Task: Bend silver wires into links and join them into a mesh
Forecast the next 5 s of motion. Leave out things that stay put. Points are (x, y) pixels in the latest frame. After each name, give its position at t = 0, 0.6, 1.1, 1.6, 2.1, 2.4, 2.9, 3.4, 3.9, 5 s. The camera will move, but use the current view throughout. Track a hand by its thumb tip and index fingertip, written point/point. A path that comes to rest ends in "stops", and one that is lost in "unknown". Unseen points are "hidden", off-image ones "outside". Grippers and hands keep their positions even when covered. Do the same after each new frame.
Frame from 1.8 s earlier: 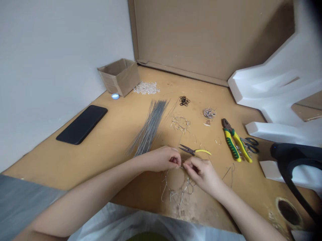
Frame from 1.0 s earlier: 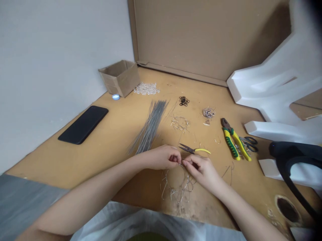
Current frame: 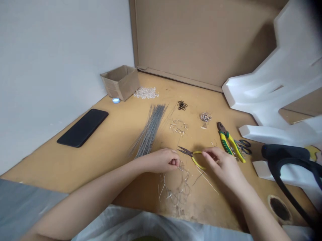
silver wire ring with looped links: (175, 184) (172, 184) (172, 183) (173, 182) (174, 183) (174, 182) (175, 181) (173, 164) stops
yellow-handled needle-nose pliers: (191, 154) (191, 154) (190, 155) (198, 154) (193, 179) (192, 177) (192, 175) (184, 156) stops
left hand: (173, 166)/(176, 169) (169, 168)/(175, 170) (170, 167)/(175, 169) (171, 166)/(175, 168) (171, 166)/(175, 167) (172, 165)/(176, 167) (172, 164)/(175, 166) (168, 150)/(171, 152) stops
right hand: (204, 154)/(203, 153) (205, 163)/(203, 149) (201, 166)/(192, 152) (207, 159)/(198, 155) (199, 187)/(199, 185) (196, 184)/(197, 184) (197, 183)/(198, 183) (189, 163)/(191, 163) (187, 160)/(189, 160) (185, 163)/(188, 163)

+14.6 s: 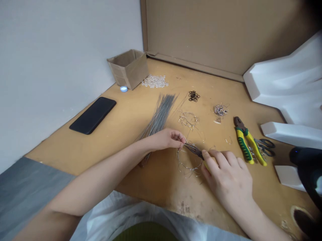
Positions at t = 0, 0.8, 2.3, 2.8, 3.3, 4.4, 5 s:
silver wire ring with looped links: (190, 160) (191, 161) (195, 171) (195, 171) (194, 173) (193, 171) (193, 169)
yellow-handled needle-nose pliers: (199, 153) (201, 154) (203, 149) (202, 149) (203, 153) (209, 145) (208, 145)
left hand: (184, 148)/(184, 145) (183, 149)/(185, 146) (176, 147)/(176, 149) (177, 143)/(179, 145) (186, 153)/(190, 154) (187, 149)/(187, 150) (188, 151)/(188, 152)
right hand: (206, 160)/(204, 153) (206, 161)/(205, 154) (205, 155)/(203, 151) (205, 156)/(202, 152) (204, 160)/(201, 156) (211, 151)/(209, 145) (208, 150)/(205, 145)

